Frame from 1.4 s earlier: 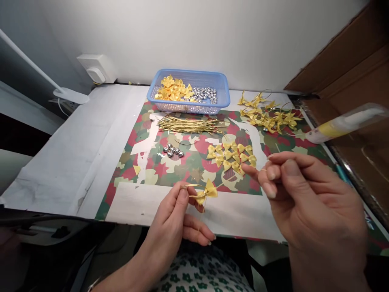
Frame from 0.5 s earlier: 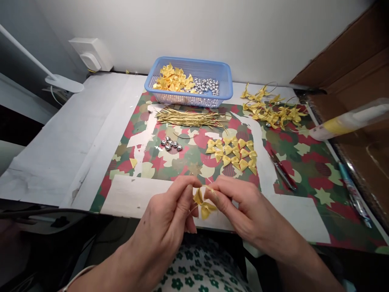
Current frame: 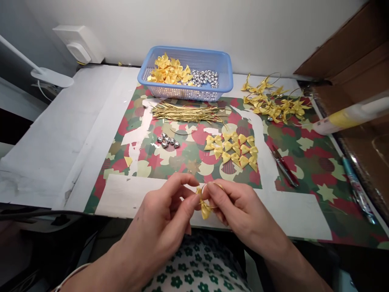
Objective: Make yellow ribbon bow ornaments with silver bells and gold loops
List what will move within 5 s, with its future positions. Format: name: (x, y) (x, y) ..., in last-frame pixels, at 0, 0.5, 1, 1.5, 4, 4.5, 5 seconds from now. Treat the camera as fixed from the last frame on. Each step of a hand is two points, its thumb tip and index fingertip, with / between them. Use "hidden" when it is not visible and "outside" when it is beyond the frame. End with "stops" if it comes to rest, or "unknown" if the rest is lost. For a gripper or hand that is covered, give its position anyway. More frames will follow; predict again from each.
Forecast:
yellow ribbon bow with silver bell and gold loop: (204, 203) (208, 194) (204, 192) (201, 186) (197, 199) (209, 218) (210, 214)
needle with yellow thread: hidden (232, 178) (225, 177) (214, 179) hidden hidden (283, 168)
left hand: (196, 192)/(200, 188) (191, 202)/(197, 197) (190, 179)/(195, 182) (211, 183)/(195, 196) (208, 199)/(206, 206) (209, 216)/(210, 208) (213, 209)/(215, 203)
right hand: (209, 183)/(210, 208) (214, 176)/(214, 198) (214, 173)/(209, 194) (224, 177)/(219, 184) unknown

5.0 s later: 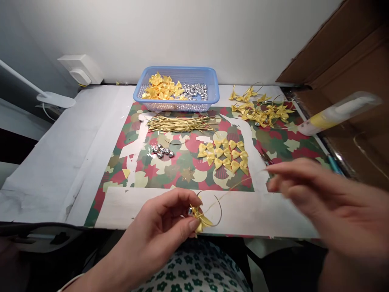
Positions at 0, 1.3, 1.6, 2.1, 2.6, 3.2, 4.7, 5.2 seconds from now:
yellow ribbon bow with silver bell and gold loop: (199, 218) (200, 202) (199, 204) (199, 206) (193, 194) (188, 197) (193, 214) (194, 211)
needle with yellow thread: (261, 171) hidden hidden hidden hidden (277, 168) hidden hidden
left hand: (202, 213)/(204, 208) (210, 212)/(206, 224) (203, 209)/(198, 223) (200, 198)/(196, 212) (201, 199)/(199, 212) (188, 191)/(186, 204) (201, 204)/(183, 208) (202, 200)/(186, 206)
right hand: (282, 180)/(271, 168) (217, 216)/(201, 203) (216, 207)/(204, 210) (213, 204)/(200, 211) (201, 199)/(196, 209) (273, 163)/(276, 169) unknown

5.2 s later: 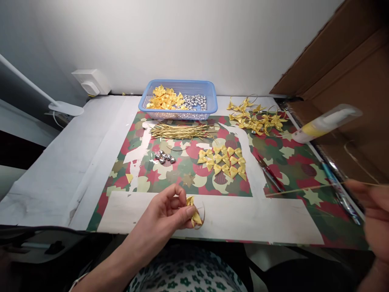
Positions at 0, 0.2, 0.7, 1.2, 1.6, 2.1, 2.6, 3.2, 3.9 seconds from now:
yellow ribbon bow with silver bell and gold loop: (194, 213) (201, 215) (191, 181) (199, 182) (201, 184) (201, 186) (201, 185) (208, 186) (209, 193)
red-handled thread snips: (269, 173) (269, 173) (290, 167) (218, 190) (215, 190) (214, 191) (225, 188) hidden hidden
left hand: (202, 203)/(187, 208) (203, 208)/(202, 207) (192, 182)/(192, 173) (203, 181)/(197, 169) (204, 183)/(199, 170) (204, 184)/(197, 171) (205, 181)/(197, 168) (206, 188)/(206, 155) (212, 194)/(209, 178)

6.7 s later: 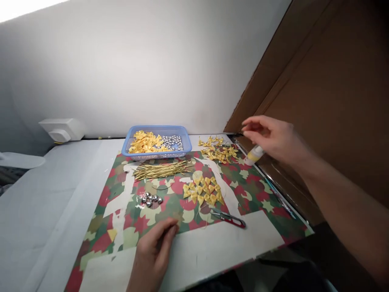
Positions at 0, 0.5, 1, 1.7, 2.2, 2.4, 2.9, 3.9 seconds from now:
red-handled thread snips: (229, 218) (229, 218) (229, 218) (229, 218) (229, 218) (229, 218) (229, 218) (242, 194)
needle with yellow thread: hidden hidden hidden (252, 193) (246, 219) (249, 206) (220, 231) (231, 237)
left hand: (175, 226)/(177, 222) (176, 233)/(176, 224) (176, 231)/(175, 224) (205, 219)/(204, 236) (157, 241)/(152, 236) (151, 236)/(146, 228) (150, 231)/(145, 239) (214, 232)/(212, 250)
right hand: (245, 132)/(242, 126) (228, 187)/(229, 182) (217, 168)/(218, 164) (259, 193)/(258, 205) (253, 202)/(257, 216) (250, 205)/(254, 217) (248, 207)/(249, 201) (243, 197)/(244, 198)

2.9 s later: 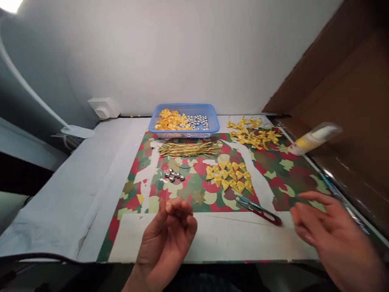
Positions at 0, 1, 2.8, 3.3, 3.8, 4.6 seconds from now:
red-handled thread snips: (260, 211) (278, 186) stops
needle with yellow thread: (249, 221) (264, 232) (217, 214) (224, 218) (237, 230) (224, 227)
left hand: (168, 204)/(163, 209) (241, 221)/(236, 239) (212, 217)/(206, 234) (199, 232)/(208, 237) unknown
right hand: (288, 202)/(290, 196) (281, 189)/(281, 191) (279, 204)/(267, 195) (225, 213)/(229, 228) (237, 224)/(244, 242) (229, 223)/(224, 233)

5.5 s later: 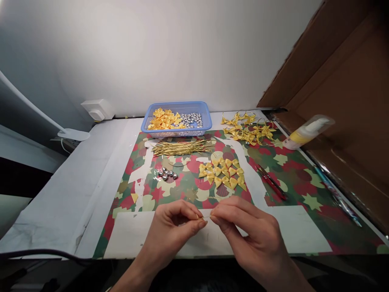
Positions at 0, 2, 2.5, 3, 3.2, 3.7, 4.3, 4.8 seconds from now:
needle with yellow thread: (207, 217) hidden hidden (208, 210) hidden hidden hidden hidden
yellow ribbon bow: (230, 182) (239, 179) (244, 219) (194, 213) (190, 216) (206, 228) stops
left hand: (206, 220)/(199, 224) (241, 182)/(244, 185) (246, 218)/(241, 215) (194, 210)/(193, 209) (191, 213)/(190, 210) (205, 224)/(205, 223) (205, 225)/(211, 224) (206, 224)/(212, 214)

